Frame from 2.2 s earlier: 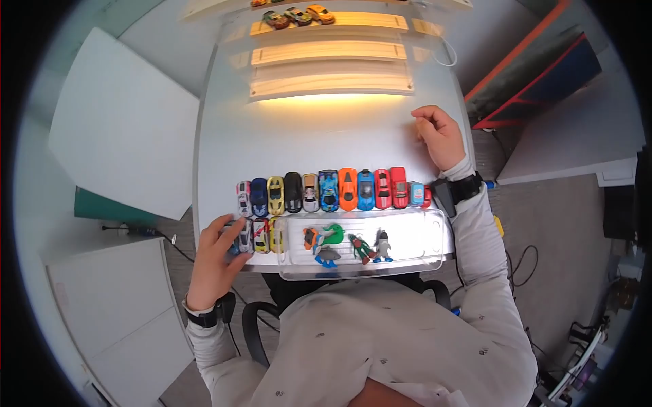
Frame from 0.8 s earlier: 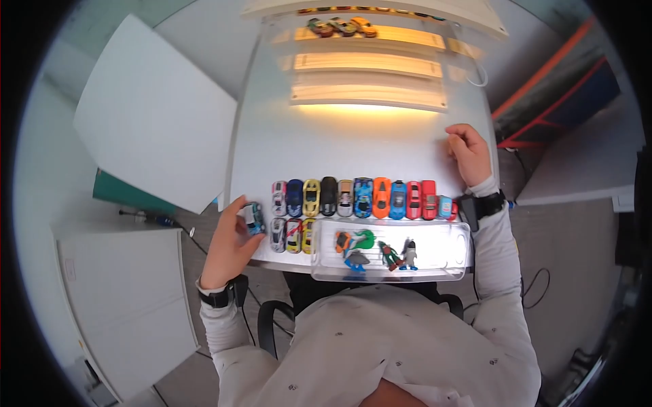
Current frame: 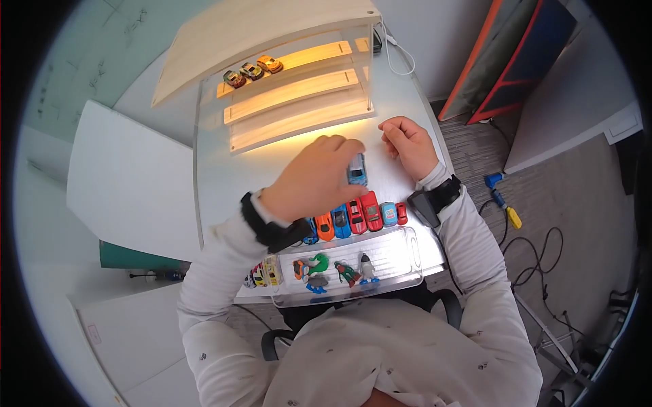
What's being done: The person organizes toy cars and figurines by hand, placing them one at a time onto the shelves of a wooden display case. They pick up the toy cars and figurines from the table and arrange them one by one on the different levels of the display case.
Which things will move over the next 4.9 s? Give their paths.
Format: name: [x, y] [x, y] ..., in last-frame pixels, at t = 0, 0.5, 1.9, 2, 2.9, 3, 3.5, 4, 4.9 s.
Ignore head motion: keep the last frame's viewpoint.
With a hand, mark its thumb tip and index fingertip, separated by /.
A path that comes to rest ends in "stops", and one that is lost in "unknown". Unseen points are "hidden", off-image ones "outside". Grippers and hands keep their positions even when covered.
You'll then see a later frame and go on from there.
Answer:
teal and white toy car: [357, 170] [388, 172] [394, 183] stops
yellow-orange toy car: [270, 64] [270, 64] [270, 64] [270, 64] hidden hidden hidden hidden [377, 174]
left hand: [357, 190]/[359, 151] [393, 188]/[391, 153] [357, 172]/[360, 145] [345, 167]/[348, 140] [268, 75]/[276, 59] [268, 75]/[275, 63] [296, 100]/[308, 88] [368, 181]/[373, 172] [370, 179]/[380, 159]
right hand: [386, 128]/[379, 129] [410, 108]/[391, 115] [393, 123]/[382, 128] stops

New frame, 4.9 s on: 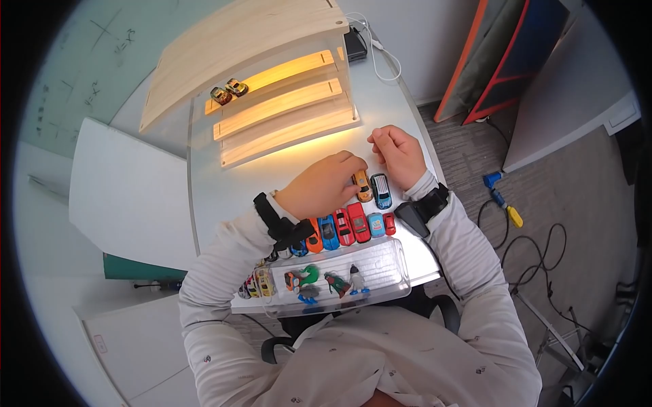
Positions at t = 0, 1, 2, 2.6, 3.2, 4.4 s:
silver and green toy car: [236, 88] hidden [333, 179] [345, 189] stops
left hand: [355, 191]/[364, 170] [244, 103]/[244, 83] [326, 192]/[336, 173] [337, 203]/[345, 178] [338, 201]/[347, 179] [333, 198]/[340, 173]

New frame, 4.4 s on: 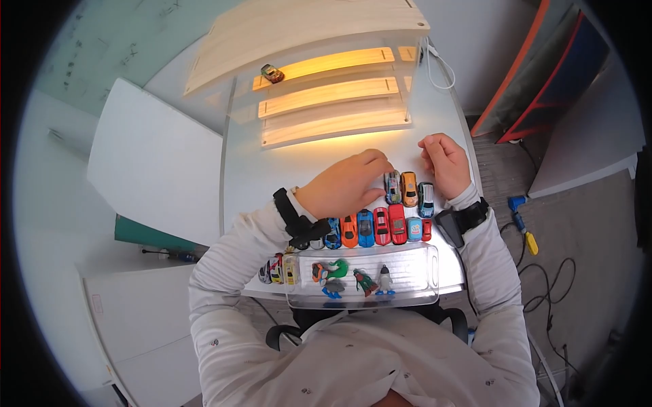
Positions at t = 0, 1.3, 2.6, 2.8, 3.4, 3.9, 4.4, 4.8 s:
dark green toy car: [272, 73] [347, 149] [377, 189] stops
left hand: [379, 195]/[390, 172] [339, 172]/[347, 164] [373, 195]/[380, 174] [373, 195]/[380, 174] [375, 195]/[379, 175] [376, 195]/[380, 175] [362, 93]/[359, 76] [382, 32]/[379, 21]

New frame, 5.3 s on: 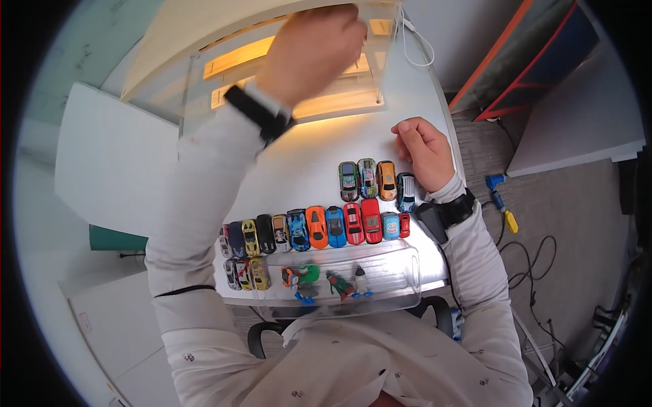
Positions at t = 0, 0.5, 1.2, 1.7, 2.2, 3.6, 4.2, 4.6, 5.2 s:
left hand: [341, 47]/[348, 31] [317, 205]/[320, 186] [319, 195]/[324, 176] [317, 175]/[319, 155] [319, 23]/[320, 13] [295, 196]/[304, 176] [307, 202]/[315, 178] [306, 200]/[319, 170] [299, 16]/[301, 3]

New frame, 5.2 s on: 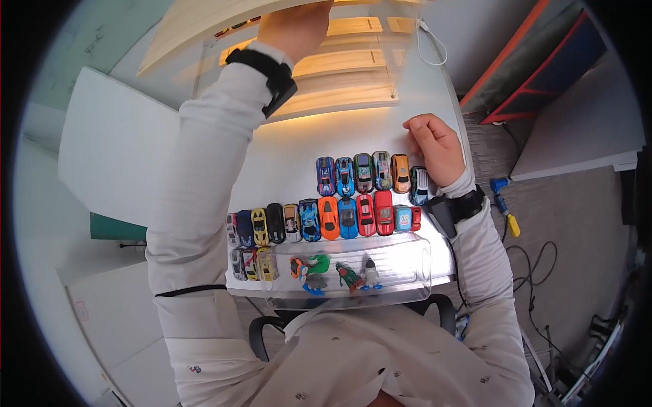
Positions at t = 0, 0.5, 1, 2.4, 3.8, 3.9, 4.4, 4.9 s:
left hand: [320, 8]/outside [322, 13]/outside [297, 195]/[308, 173] [300, 18]/[303, 3] [284, 202]/[290, 176] [285, 199]/[293, 174] [284, 64]/[285, 40] [277, 11]/outside

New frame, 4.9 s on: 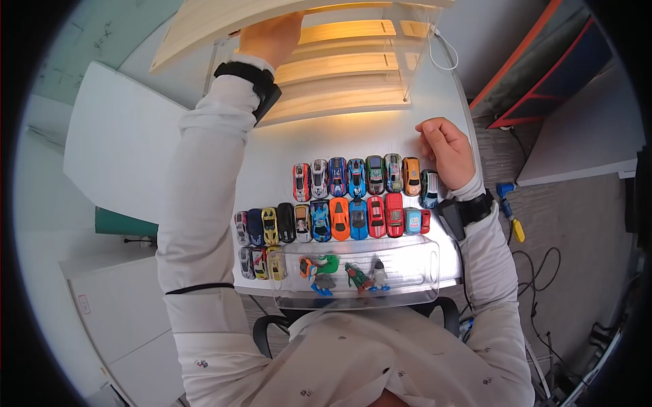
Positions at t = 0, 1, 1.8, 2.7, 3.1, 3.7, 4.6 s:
red and blue toy car: hidden hidden hidden [248, 153] [260, 188] [267, 186] [268, 185]
left hand: [292, 11]/outside [275, 200]/[276, 182] [268, 94]/[270, 71] [240, 168]/[246, 156] [257, 203]/[256, 183] [263, 198]/[263, 169] [254, 27]/[254, 17]

